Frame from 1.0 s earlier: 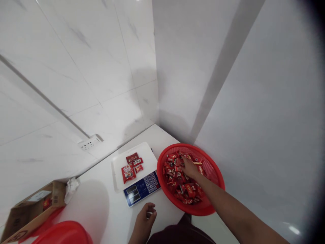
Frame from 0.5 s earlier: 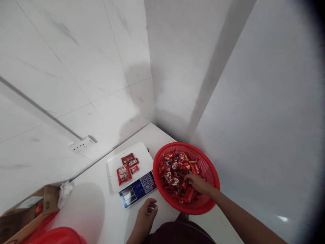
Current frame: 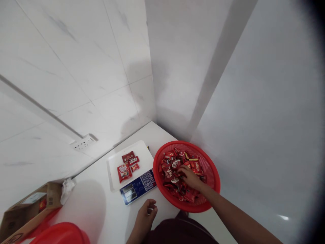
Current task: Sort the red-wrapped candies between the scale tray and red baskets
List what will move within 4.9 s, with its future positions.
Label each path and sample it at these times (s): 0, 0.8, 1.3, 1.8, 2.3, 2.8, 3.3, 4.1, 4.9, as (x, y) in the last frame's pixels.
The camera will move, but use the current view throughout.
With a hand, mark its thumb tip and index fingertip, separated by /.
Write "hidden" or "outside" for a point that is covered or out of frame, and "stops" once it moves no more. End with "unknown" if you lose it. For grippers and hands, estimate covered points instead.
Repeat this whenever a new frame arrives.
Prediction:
bright red candy packet: hidden hidden hidden hidden hidden hidden hidden (184, 170) (177, 174)
left hand: (156, 208)/(156, 203) (157, 211)/(156, 205) (157, 212)/(157, 206) (159, 211)/(159, 205) (162, 207)/(162, 202) (161, 208)/(162, 203) (158, 213)/(157, 208) (157, 213)/(158, 208) (162, 196)/(164, 197)
right hand: (184, 178)/(177, 172) (181, 182)/(179, 168) (180, 171)/(178, 170) (180, 168)/(182, 171) (178, 170)/(179, 172) (179, 190)/(178, 189) (181, 179)/(179, 169) (184, 173)/(181, 164) (177, 179)/(170, 172)

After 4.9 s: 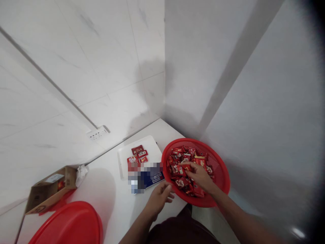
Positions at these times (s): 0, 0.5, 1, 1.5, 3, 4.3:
slim red candy: hidden (169, 174) (162, 178) (142, 166) stops
bright red candy packet: (187, 167) (176, 169) (175, 174) (181, 178) (181, 183) (174, 181)
left hand: (171, 185)/(173, 187) (168, 175)/(168, 173) (161, 176)/(159, 174) (143, 176)/(142, 175) (117, 202)/(119, 195) (173, 180)/(175, 178)
right hand: (186, 172)/(179, 165) (173, 171)/(171, 166) (172, 176)/(169, 171) (177, 179)/(176, 174) (180, 184)/(180, 175) (171, 185)/(169, 184)

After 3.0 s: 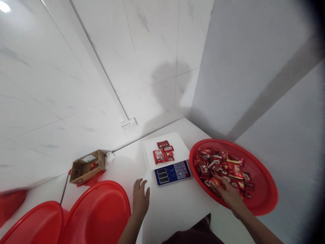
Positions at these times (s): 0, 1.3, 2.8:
bright red candy packet: (215, 182) (210, 177) hidden
left hand: (147, 187)/(148, 182) (210, 176)/(211, 175) (155, 175)/(150, 165)
right hand: (214, 182)/(212, 174) (209, 180)/(203, 180) (216, 174)/(216, 171)

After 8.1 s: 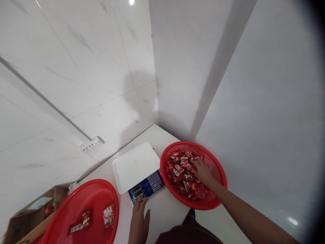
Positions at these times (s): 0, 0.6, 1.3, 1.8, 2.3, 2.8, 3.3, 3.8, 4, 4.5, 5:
small square red candy: hidden hidden hidden hidden hidden hidden hidden hidden (179, 175) (166, 172) (132, 159)
red candy with white lettering: hidden hidden hidden hidden hidden hidden hidden hidden hidden (191, 188) (183, 190)
left hand: (146, 209)/(148, 198) (147, 215)/(148, 203) (149, 210)/(151, 199) (151, 212)/(152, 200) (153, 214)/(154, 202) (152, 215)/(154, 203) (182, 181)/(180, 177) (179, 175)/(180, 176) (181, 174)/(184, 178) (159, 169)/(161, 175) (157, 185)/(159, 187)
right hand: (193, 168)/(189, 161) (181, 182)/(173, 176) (195, 160)/(196, 157) (197, 161)/(198, 157) (187, 196)/(179, 180) (188, 180)/(184, 170) (189, 178)/(185, 164) (192, 179)/(188, 175) (188, 183)/(184, 178) (182, 178)/(179, 174) (177, 182)/(174, 177)

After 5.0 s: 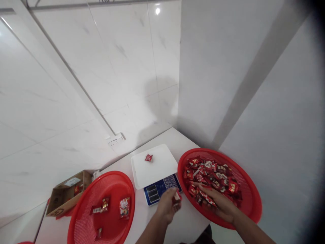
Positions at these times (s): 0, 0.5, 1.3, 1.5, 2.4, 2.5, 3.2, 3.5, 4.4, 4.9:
red candy with white lettering: (206, 197) (198, 220) (181, 200) (168, 189) (152, 174) stops
small red candy: hidden (196, 206) (192, 198) (190, 200) (183, 215) (183, 212) (154, 161) stops
dark red candy packet: hidden (185, 220) (158, 216) (154, 220) (149, 229) (149, 232) (153, 231) (157, 239) (146, 165) (146, 165)
red and cream candy: (177, 197) (182, 230) (153, 229) (147, 234) outside outside outside outside outside outside
left hand: (176, 186)/(176, 190) (189, 211)/(189, 218) (154, 212)/(157, 212) (149, 215)/(151, 217) (143, 231)/(146, 229) (143, 234)/(146, 233) (147, 237)/(148, 237) outside outside/(146, 239) outside
right hand: (198, 188)/(195, 183) (189, 204)/(184, 201) (179, 201)/(178, 197) (167, 188)/(167, 186) (173, 218)/(176, 221) (172, 217)/(176, 219) (152, 217)/(153, 217) (150, 239)/(156, 242) (155, 202)/(156, 198) outside

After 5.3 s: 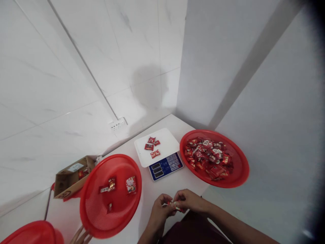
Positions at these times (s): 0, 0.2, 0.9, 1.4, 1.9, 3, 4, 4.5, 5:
red and cream candy: (173, 205) (180, 193) hidden hidden hidden hidden hidden hidden hidden
square red packet with white logo: hidden hidden (201, 154) (192, 180) (184, 184) (178, 183) (168, 191) (163, 196) (164, 199)
red candy with white emblem: hidden hidden hidden hidden hidden (212, 158) (176, 156) (159, 146) (159, 146)
plain red candy: hidden hidden hidden hidden hidden hidden (186, 164) (184, 183) (187, 196)
left hand: (176, 203)/(172, 201) (176, 193)/(174, 192) (181, 183)/(179, 183) (192, 174)/(190, 175) (182, 178)/(181, 183) (177, 178)/(175, 182) (166, 187)/(166, 190) (160, 191)/(160, 195) (162, 192)/(163, 193)
right hand: (173, 205)/(174, 205) (181, 190)/(181, 191) (197, 153)/(198, 154) (195, 180)/(193, 182) (207, 171)/(203, 162) (210, 159)/(209, 152) (178, 155)/(180, 157) (174, 169)/(174, 172) (180, 180)/(178, 187)

